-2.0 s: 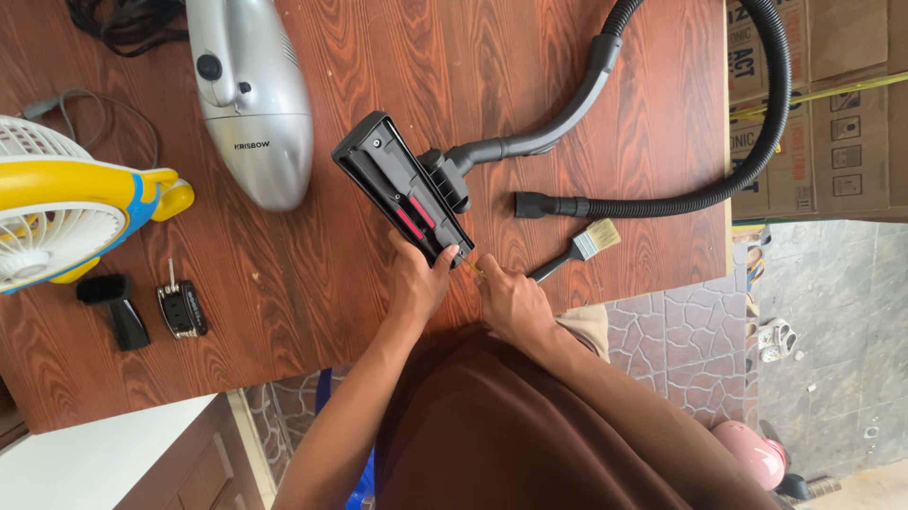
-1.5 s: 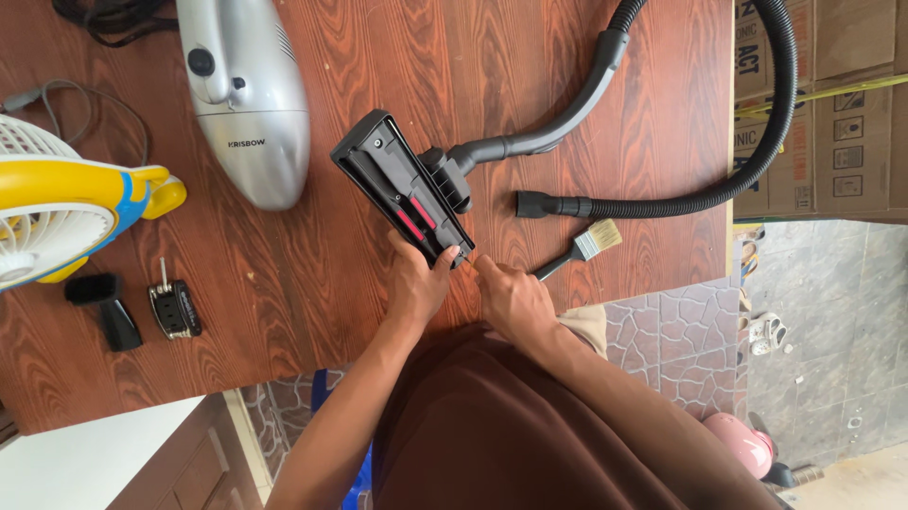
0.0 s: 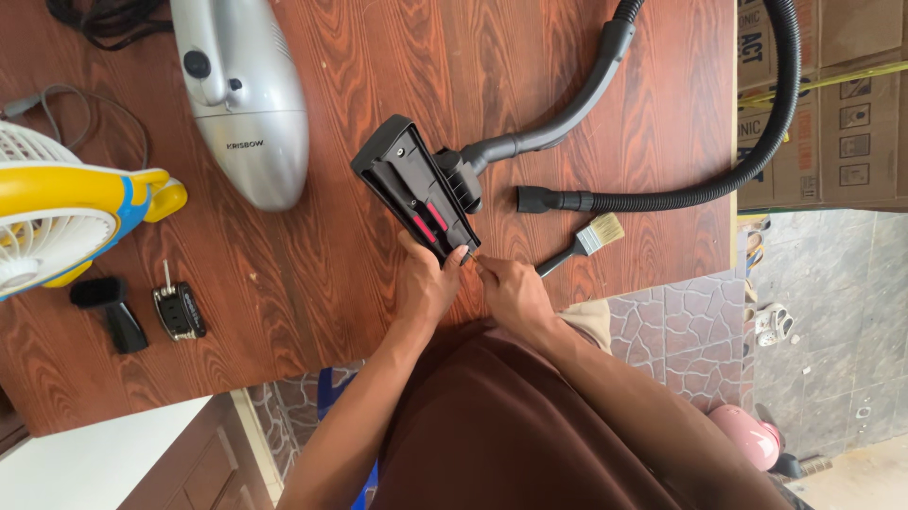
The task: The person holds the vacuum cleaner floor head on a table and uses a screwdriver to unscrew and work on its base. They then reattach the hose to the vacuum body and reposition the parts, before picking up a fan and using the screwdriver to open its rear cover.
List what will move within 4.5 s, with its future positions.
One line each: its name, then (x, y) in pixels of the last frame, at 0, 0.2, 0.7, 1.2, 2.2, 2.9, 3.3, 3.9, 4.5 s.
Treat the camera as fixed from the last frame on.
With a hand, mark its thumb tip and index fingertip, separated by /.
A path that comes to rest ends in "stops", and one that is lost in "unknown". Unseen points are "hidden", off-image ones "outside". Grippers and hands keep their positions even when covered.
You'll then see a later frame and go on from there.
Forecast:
right hand: (475, 259)/(473, 249) (479, 255)/(459, 262) (485, 269)/(481, 247) (470, 252)/(462, 250) (476, 271)/(477, 260) (472, 261)/(476, 244) (484, 275)/(476, 252) (472, 256)/(474, 259) (487, 275)/(479, 255)

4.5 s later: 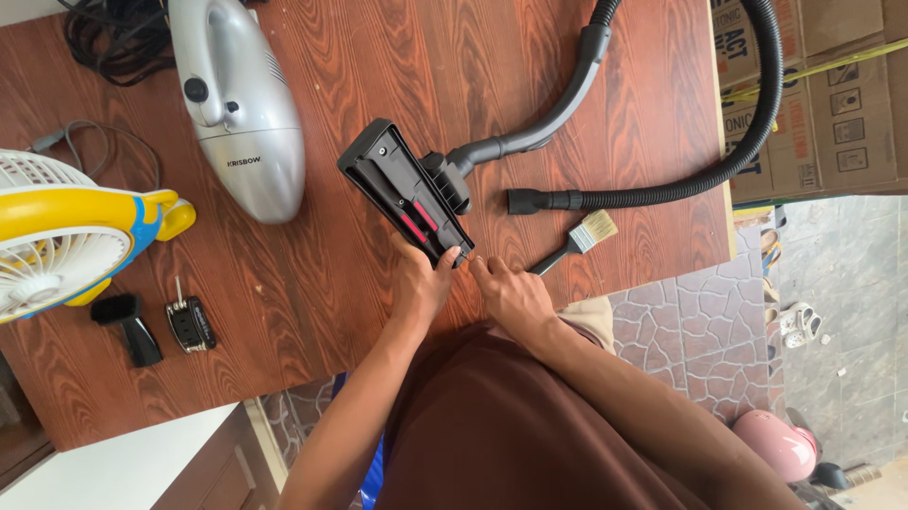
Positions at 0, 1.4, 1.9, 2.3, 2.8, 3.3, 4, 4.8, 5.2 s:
black vacuum floor head: (407, 194) (400, 184) (404, 183) (407, 185) (413, 200) (411, 203) (394, 189) (379, 181) (380, 191)
small yellow screwdriver: (474, 265) (494, 267) (478, 259) (475, 258) (482, 271) (477, 272) (527, 269) (559, 280) (588, 276)
left hand: (458, 247)/(411, 233) (453, 234)/(401, 207) (456, 235)/(409, 217) (458, 241)/(410, 223) (461, 253)/(418, 239) (463, 257)/(416, 246) (450, 239)/(390, 213) (431, 229)/(365, 196) (433, 228)/(361, 200)
right hand: (489, 280)/(479, 262) (500, 278)/(495, 258) (481, 268)/(476, 250) (494, 278)/(480, 248) (483, 269)/(478, 281) (480, 283)/(476, 266) (521, 275)/(521, 270) (557, 287)/(557, 270) (591, 288)/(591, 270)

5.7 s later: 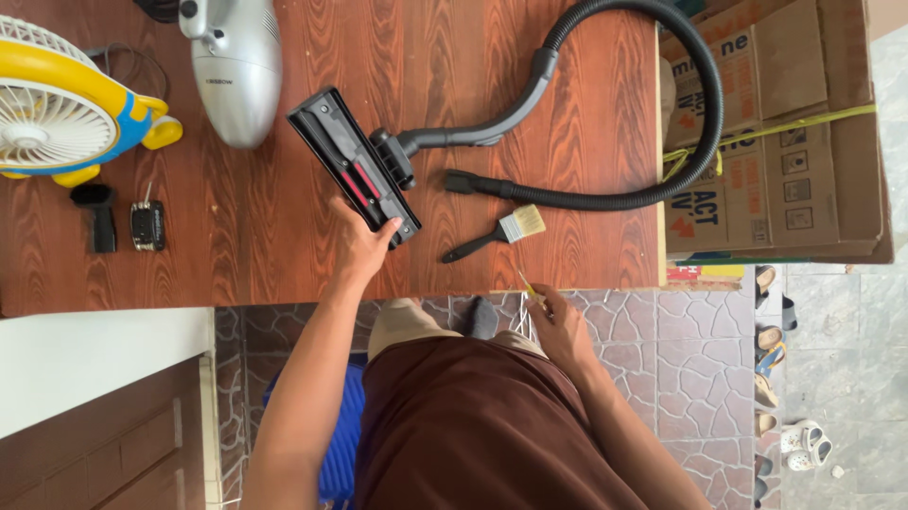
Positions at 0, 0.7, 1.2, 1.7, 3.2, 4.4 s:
black vacuum floor head: (355, 167) (373, 182) (353, 181) (357, 186) (363, 187) (363, 192)
small yellow screwdriver: (533, 293) (454, 273) (416, 265) stops
left hand: (403, 210)/(352, 183) (397, 241)/(380, 207) (389, 233)/(350, 191) (392, 237)/(358, 200) (399, 244)/(359, 206) (399, 246)/(363, 215)
right hand: (531, 300)/(536, 285) (448, 279)/(456, 267) (418, 272)/(420, 257) (413, 268)/(415, 256) (423, 293)/(423, 260) (422, 270)/(421, 261)

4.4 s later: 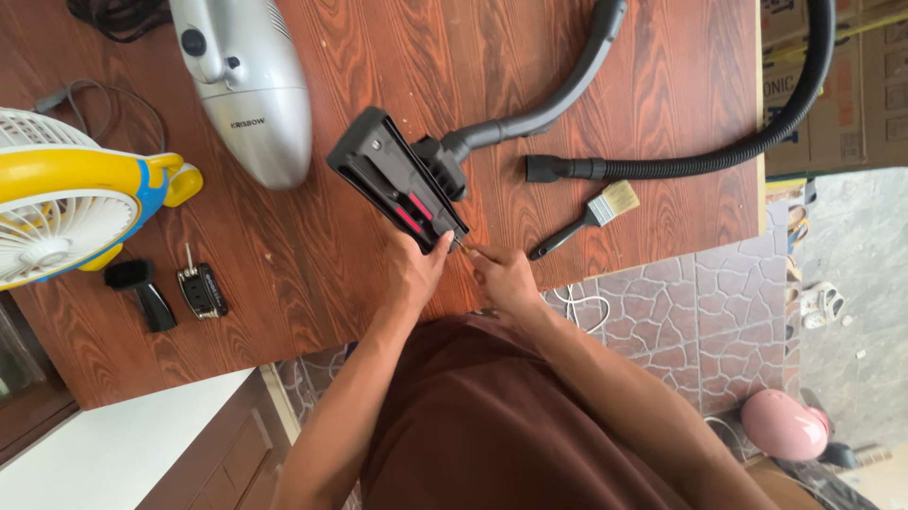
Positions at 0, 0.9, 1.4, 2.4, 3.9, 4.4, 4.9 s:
black vacuum floor head: (399, 181) (396, 179) (393, 174) (391, 169) (404, 160) stops
small yellow screwdriver: (470, 252) (471, 253) (470, 254) (473, 246) (479, 278) (271, 285) (219, 272)
left hand: (451, 232)/(403, 206) (446, 233)/(397, 201) (448, 227)/(392, 191) (446, 218)/(396, 176) (479, 273)/(486, 259) (323, 269)/(314, 264) (271, 264)/(261, 260)
right hand: (478, 250)/(472, 239) (465, 258)/(463, 244) (458, 254)/(460, 232) (468, 243)/(463, 237) (501, 272)/(493, 245) (403, 286)/(384, 240) (396, 300)/(385, 273)

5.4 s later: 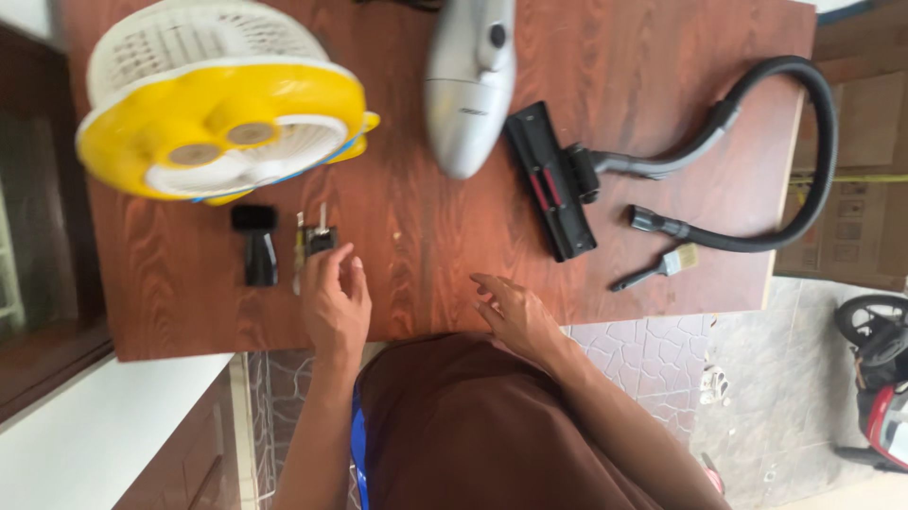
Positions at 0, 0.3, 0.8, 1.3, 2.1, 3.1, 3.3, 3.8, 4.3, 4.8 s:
black vacuum floor head: (552, 181) (552, 181) (542, 179) (592, 194) (575, 143) (576, 226) (599, 278) stops
black vacuum hose: (821, 99) (821, 99) (856, 148) (877, 160) (858, 152) outside outside outside outside outside
silver handheld vacuum body: (470, 74) (470, 74) (470, 74) (470, 74) (470, 74) (470, 74) (470, 74) (457, 59) (615, 108) (734, 101)
left hand: (358, 259)/(351, 246) (440, 250)/(434, 234) (531, 228)/(487, 181) (523, 237)/(491, 194) (509, 73)/(458, 37) (521, 199)/(497, 161) (455, 192)/(445, 182) (447, 57)/(421, 1) (550, 77)/(530, 39) (628, 28)/(603, 1)
right hand: (480, 303)/(477, 276) (567, 266)/(570, 243) (657, 240)/(686, 216) (677, 243)/(704, 224) (646, 258)/(644, 242) (650, 277)/(655, 244) (615, 295)/(622, 277) (598, 313)/(621, 272) (633, 271)/(627, 253) (663, 275)/(644, 300)

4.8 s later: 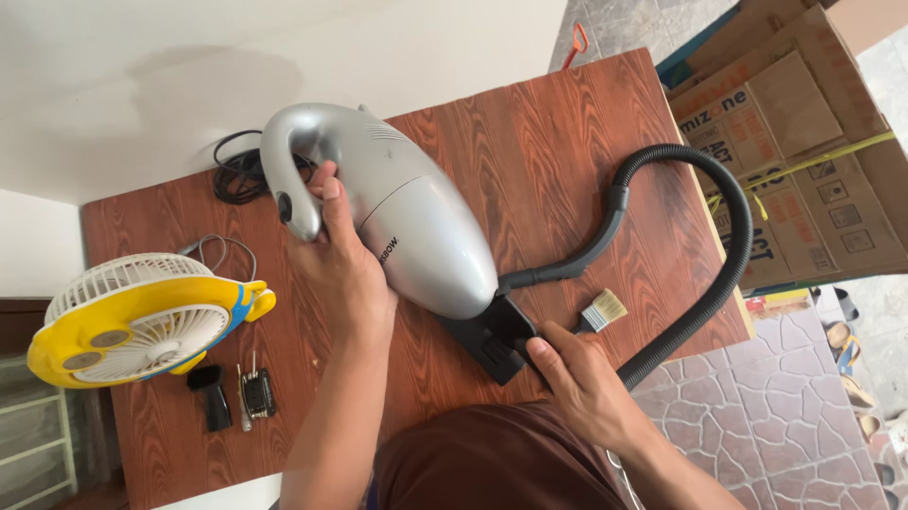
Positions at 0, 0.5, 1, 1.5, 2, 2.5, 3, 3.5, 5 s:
black vacuum hose: (738, 205) (744, 198) (733, 193) (776, 157) (751, 138) (662, 106) (623, 48) (629, 40) (613, 31)
silver handheld vacuum body: (390, 210) (396, 225) (395, 277) (410, 304) (383, 296) (373, 291) (362, 276) (364, 275) (369, 288)
left hand: (333, 183)/(334, 167) (354, 232)/(346, 219) (353, 296)/(350, 278) (419, 324)/(387, 297) (347, 331)/(340, 314) (345, 315)/(361, 331) (338, 315)/(361, 332) (333, 322)/(361, 339) (339, 338)/(363, 347)
right hand: (532, 338)/(541, 365) (518, 336)/(524, 344) (511, 364)/(515, 333) (530, 347)/(540, 323) (530, 347)/(561, 323) (532, 344)/(551, 305) (536, 345)/(563, 311) (534, 341)/(560, 303) (556, 346)/(586, 321)

